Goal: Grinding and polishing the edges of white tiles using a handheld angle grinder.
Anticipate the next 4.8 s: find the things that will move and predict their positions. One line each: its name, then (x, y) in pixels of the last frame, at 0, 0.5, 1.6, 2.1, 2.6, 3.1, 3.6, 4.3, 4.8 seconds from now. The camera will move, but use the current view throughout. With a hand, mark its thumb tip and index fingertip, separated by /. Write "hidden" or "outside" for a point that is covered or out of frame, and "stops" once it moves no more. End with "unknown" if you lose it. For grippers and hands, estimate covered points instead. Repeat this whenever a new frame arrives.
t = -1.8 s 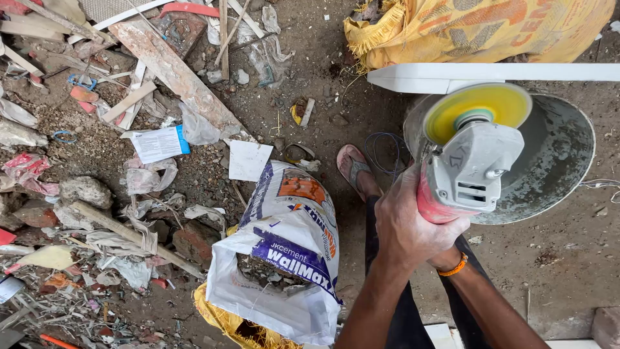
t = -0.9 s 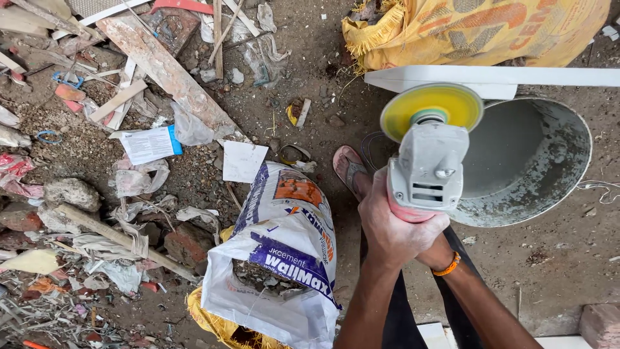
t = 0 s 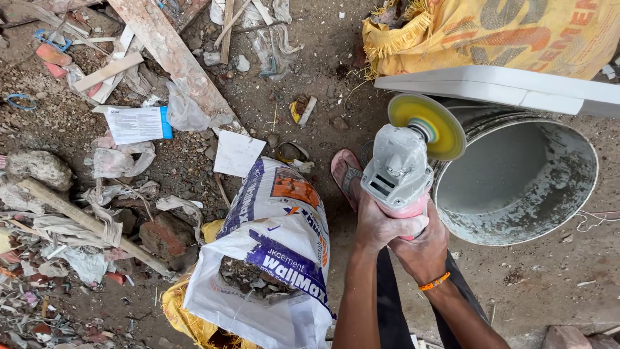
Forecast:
red angle grinder with yellow disc: (402, 167) (454, 173) (438, 161) (531, 187) (453, 163) (551, 192) (455, 166) (488, 210) (317, 221)
left hand: (423, 222)/(409, 173) (456, 232)/(449, 190) (450, 215)/(433, 170) (507, 222)/(480, 183) (465, 211)/(437, 171) (529, 216)/(503, 181) (495, 197)/(456, 171) (506, 257)/(474, 209) (356, 285)/(327, 222)
right hand: (388, 221)/(408, 190) (414, 222)/(437, 202) (412, 216)/(425, 194) (421, 213)/(426, 194) (418, 218)/(423, 197) (439, 225)/(443, 206) (455, 254)/(457, 237) (401, 281)/(405, 256) (296, 339)/(307, 271)

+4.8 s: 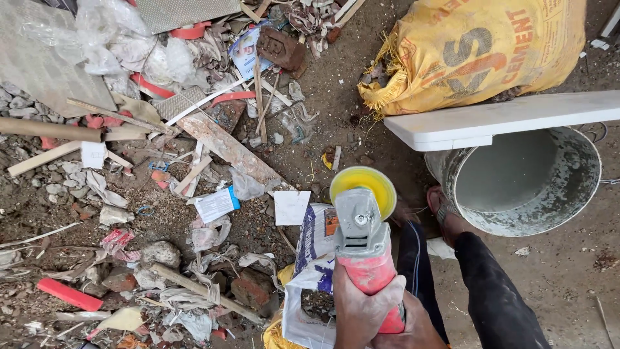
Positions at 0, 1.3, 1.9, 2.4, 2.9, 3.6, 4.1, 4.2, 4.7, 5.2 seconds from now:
red angle grinder with yellow disc: (365, 247) (347, 215) (363, 195) (369, 190) (377, 177) (366, 168) (397, 175) (414, 160) (395, 172) (446, 164)
large white tile: (504, 118) (511, 134) (499, 127) (501, 124) (492, 123) (490, 132) (491, 129) (491, 127) (499, 115) (514, 105)
left hand: (399, 281)/(370, 245) (370, 234)/(359, 213) (376, 227)/(371, 200) (378, 212)/(379, 200) (385, 194)/(386, 187) (374, 182)/(372, 176) (412, 197)/(408, 184) (432, 183)/(418, 161) (420, 196)/(396, 176) (482, 188)/(441, 167)
right hand: (375, 337)/(370, 287) (573, 165)/(557, 130) (563, 175)/(561, 132) (560, 179)/(559, 135) (552, 183)/(551, 137) (555, 191)/(554, 147) (554, 190)/(548, 146) (554, 184)/(552, 143) (557, 174)/(553, 128) (561, 167)/(559, 124)

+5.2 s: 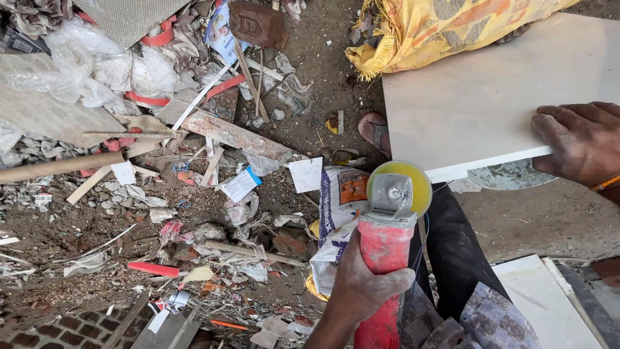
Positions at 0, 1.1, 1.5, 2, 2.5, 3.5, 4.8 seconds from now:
red angle grinder with yellow disc: (387, 236) (439, 225) (429, 226) (426, 225) (441, 221) (455, 224) (385, 253)
large white tile: (494, 97) (517, 91) (515, 93) (513, 92) (518, 90) (514, 88) (471, 105)
left hand: (407, 274)/(389, 228) (470, 259)/(430, 220) (463, 257)/(425, 220) (458, 251)/(422, 214) (473, 253)/(439, 216) (488, 259)/(449, 218) (406, 287)/(383, 240)
right hand: (542, 161)/(542, 118) (519, 158)/(527, 119) (511, 161)/(519, 121) (512, 157)/(517, 119) (513, 158)/(519, 120) (511, 156)/(517, 118) (520, 152)/(520, 117)

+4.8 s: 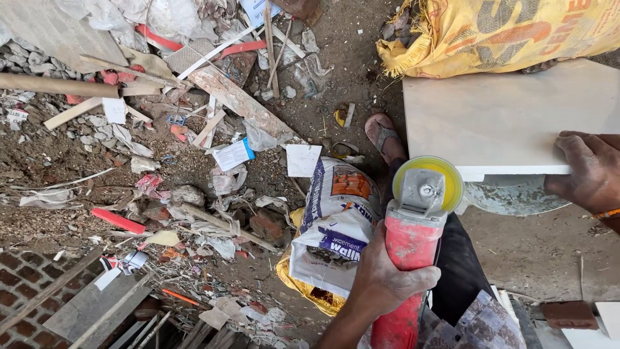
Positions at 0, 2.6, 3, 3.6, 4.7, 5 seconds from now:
red angle grinder with yellow disc: (415, 238) (552, 222) outside outside (512, 243) (515, 282)
large white tile: (513, 118) hidden (554, 122) (556, 119) stops
left hand: (435, 273)/(412, 225) (606, 250)/(548, 215) outside outside (567, 267)/(510, 236) (565, 303)/(519, 273)

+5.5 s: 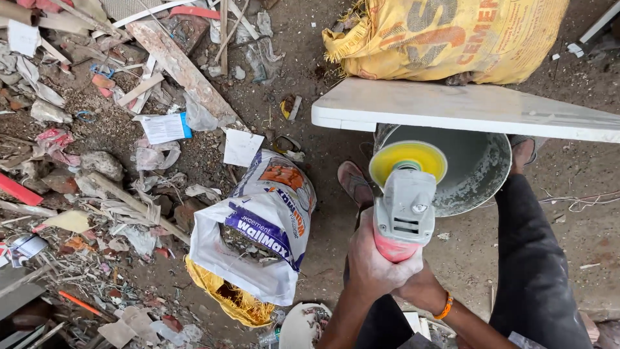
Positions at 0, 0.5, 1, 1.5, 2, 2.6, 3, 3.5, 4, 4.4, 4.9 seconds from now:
red angle grinder with yellow disc: (405, 204) (430, 165) (446, 161) (436, 157) (432, 153) (441, 156) (441, 154) (497, 171) (485, 159) (458, 150) (484, 162)
left hand: (417, 248)/(385, 209) (422, 206)/(398, 166) (441, 205)/(415, 165) (435, 200)/(410, 162) (423, 197)/(400, 158) (424, 199)/(402, 160) (428, 198)/(405, 162) (466, 204)/(445, 158) (452, 198)/(428, 159) (438, 196)/(415, 156) (446, 201)/(426, 159)
right hand: (381, 287)/(384, 247) (391, 219)/(399, 197) (403, 212)/(407, 192) (403, 210)/(405, 192) (398, 206)/(401, 188) (399, 206)/(401, 187) (402, 205)/(403, 187) (408, 203)/(412, 185) (429, 193)/(434, 179) (424, 191)/(428, 177) (426, 186)/(429, 173)

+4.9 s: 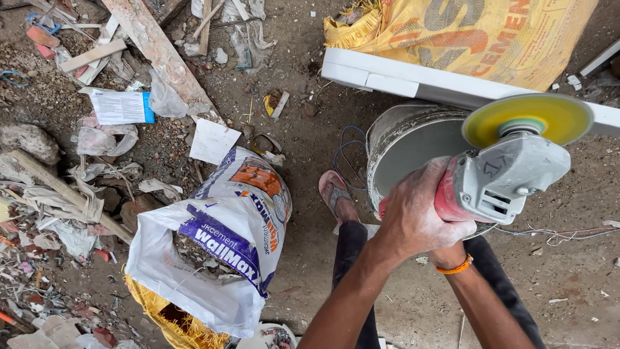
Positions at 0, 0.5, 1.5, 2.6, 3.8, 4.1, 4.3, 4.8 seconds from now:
red angle grinder with yellow disc: (499, 174) (502, 165) (339, 225) (273, 147) (265, 138) (206, 135) (193, 126) (224, 128)
left hand: (471, 219)/(449, 162) (470, 215)/(448, 159) (292, 291)/(287, 235) (243, 191)/(236, 146) (246, 189)/(240, 131) (192, 170)/(205, 126) (180, 158)/(199, 125) (191, 160)/(223, 116)
right hand: (417, 199)/(420, 185) (405, 194)/(409, 176) (339, 259)/(354, 227) (248, 262)/(266, 222) (222, 256)/(256, 208) (189, 242)/(227, 197) (171, 237)/(212, 189) (189, 239)/(240, 193)

